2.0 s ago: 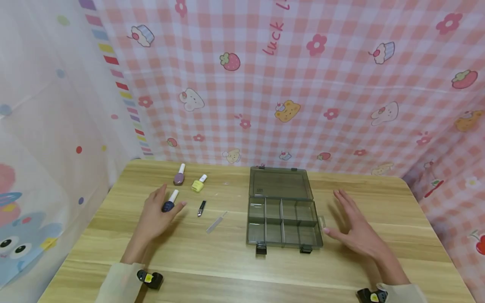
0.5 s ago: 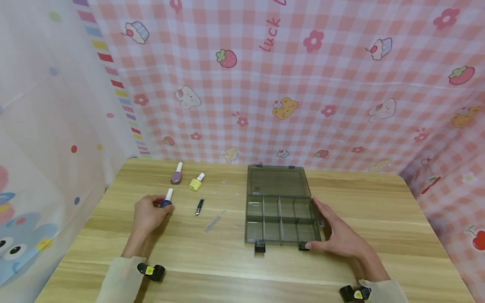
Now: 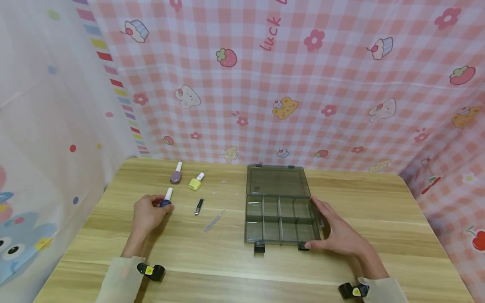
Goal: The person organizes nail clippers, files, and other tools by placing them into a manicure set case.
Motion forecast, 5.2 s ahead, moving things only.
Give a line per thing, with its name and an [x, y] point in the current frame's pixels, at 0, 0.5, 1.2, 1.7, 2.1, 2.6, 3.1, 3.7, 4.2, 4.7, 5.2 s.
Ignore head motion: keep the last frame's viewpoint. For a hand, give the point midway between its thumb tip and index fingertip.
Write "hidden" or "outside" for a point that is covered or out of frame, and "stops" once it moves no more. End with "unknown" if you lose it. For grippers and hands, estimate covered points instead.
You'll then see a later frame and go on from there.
dark blue nail polish bottle: [167, 199] [167, 199] [166, 200] [171, 198] [179, 197] [190, 197] [202, 200] [216, 201] [229, 200] [244, 199] [257, 200]
left hand: [171, 200] [171, 200] [171, 201] [175, 199] [182, 199] [193, 199] [203, 201] [218, 203] [231, 202] [245, 202] [258, 204]

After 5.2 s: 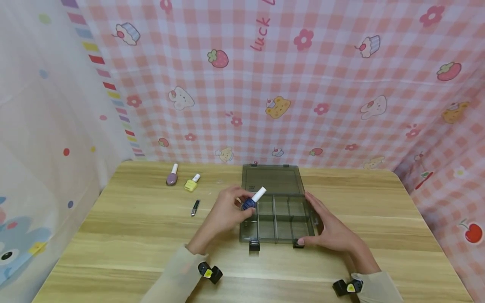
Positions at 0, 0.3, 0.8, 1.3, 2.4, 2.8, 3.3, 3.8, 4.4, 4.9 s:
dark blue nail polish bottle: [252, 199] [262, 200] [275, 201] [290, 204] stops
left hand: [254, 203] [262, 203] [274, 204] [287, 206] [286, 189] [273, 177] [253, 172] [229, 166] [210, 169] [202, 175]

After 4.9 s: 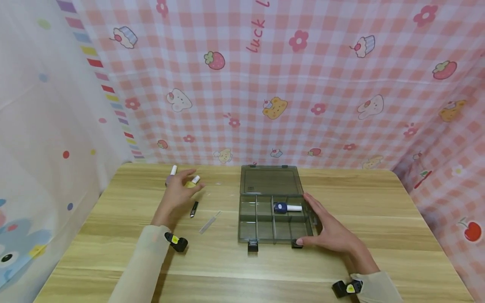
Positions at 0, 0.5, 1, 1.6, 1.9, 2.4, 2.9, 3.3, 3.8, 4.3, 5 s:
yellow nail polish bottle: [192, 183] [192, 183] [191, 184] [196, 181] [200, 180] [210, 180] [224, 181] [233, 182] [247, 186] [263, 191] [284, 200]
left hand: [201, 176] [196, 183] [195, 183] [198, 182] [202, 181] [212, 181] [225, 182] [235, 184] [248, 189] [262, 193] [282, 200]

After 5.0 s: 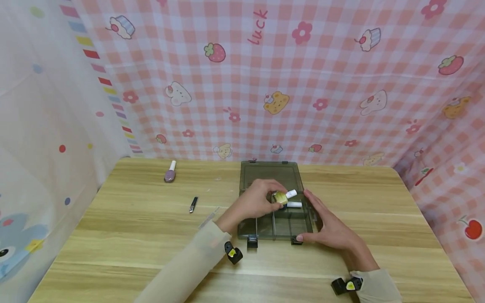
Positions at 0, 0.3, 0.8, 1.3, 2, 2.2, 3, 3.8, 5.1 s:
yellow nail polish bottle: [284, 197] [286, 204] [286, 208] stops
purple nail polish bottle: [171, 173] [171, 173] [171, 173] [171, 173] [171, 173] [171, 173] [171, 173] [170, 172] [188, 168]
left hand: [283, 197] [284, 197] [274, 183] [253, 170] [221, 165] [208, 163] [183, 164] [178, 173] [189, 171]

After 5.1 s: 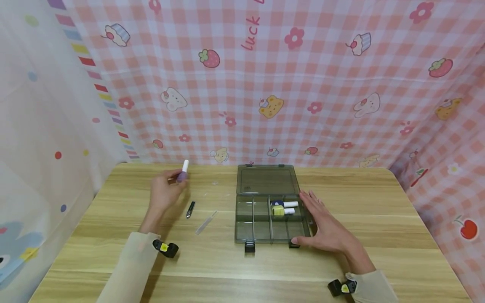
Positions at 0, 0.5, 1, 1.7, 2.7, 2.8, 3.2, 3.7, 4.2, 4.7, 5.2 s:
purple nail polish bottle: [183, 173] [196, 174] [211, 179] [229, 186] [259, 189] [263, 190] [275, 193] [284, 199] [285, 205] stops
left hand: [186, 175] [199, 177] [213, 182] [230, 188] [256, 194] [259, 194] [270, 194] [280, 195] [275, 189] [257, 179] [233, 177]

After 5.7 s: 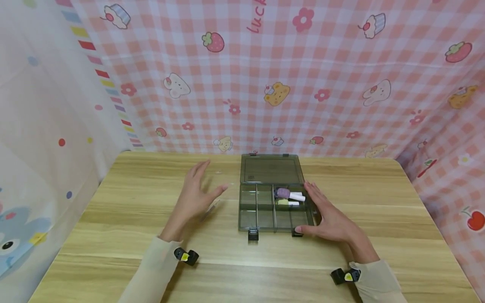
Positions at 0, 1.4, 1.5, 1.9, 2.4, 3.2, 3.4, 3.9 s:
black nail clipper: hidden [196, 196] [196, 196] [197, 196] [204, 193] [224, 187] [231, 187] [245, 187]
left hand: [218, 172] [197, 197] [197, 196] [197, 196] [203, 193] [223, 188] [230, 188] [242, 189]

